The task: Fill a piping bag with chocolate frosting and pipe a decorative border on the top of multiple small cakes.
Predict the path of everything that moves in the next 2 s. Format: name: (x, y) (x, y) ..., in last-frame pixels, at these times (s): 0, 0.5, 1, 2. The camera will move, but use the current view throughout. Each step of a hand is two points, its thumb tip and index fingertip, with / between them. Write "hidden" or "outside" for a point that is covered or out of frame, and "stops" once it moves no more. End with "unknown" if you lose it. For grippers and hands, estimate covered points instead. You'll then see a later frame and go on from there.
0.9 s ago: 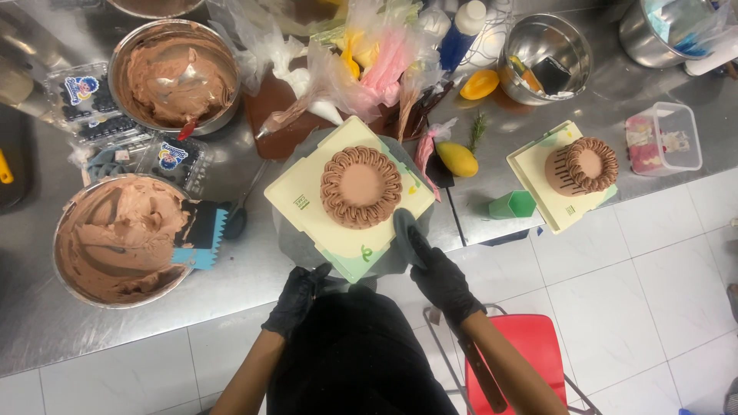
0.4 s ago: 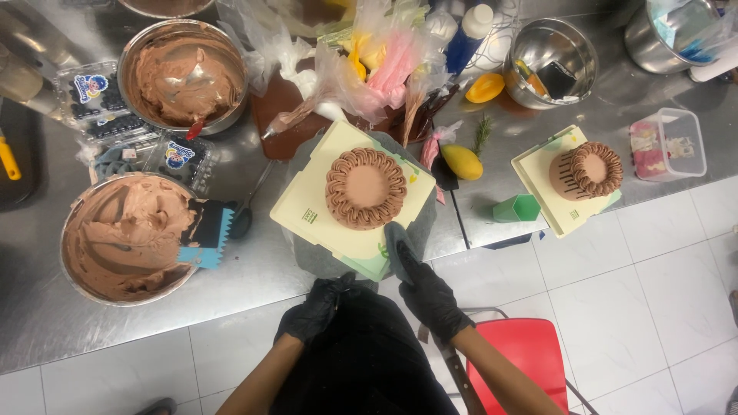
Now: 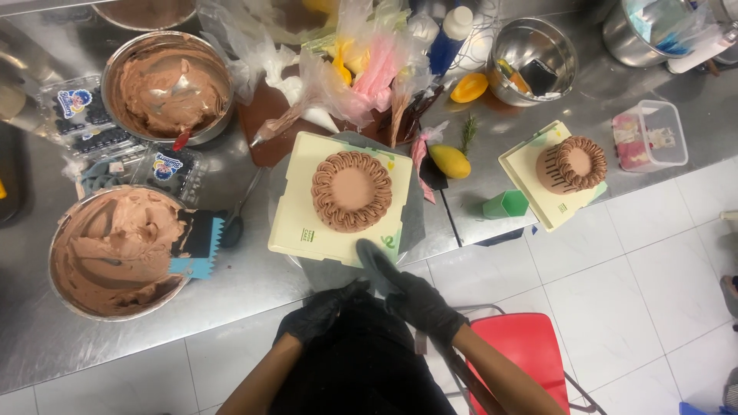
gray wiping cloth: (376, 263) (391, 244) (366, 260) (392, 246)
left hand: (351, 284)/(357, 293) (337, 278)/(339, 271) (348, 279)/(350, 269) (336, 292)/(340, 295)
right hand: (394, 299)/(379, 252) (398, 283)/(395, 240) (373, 299)/(371, 255) (400, 285)/(396, 243)

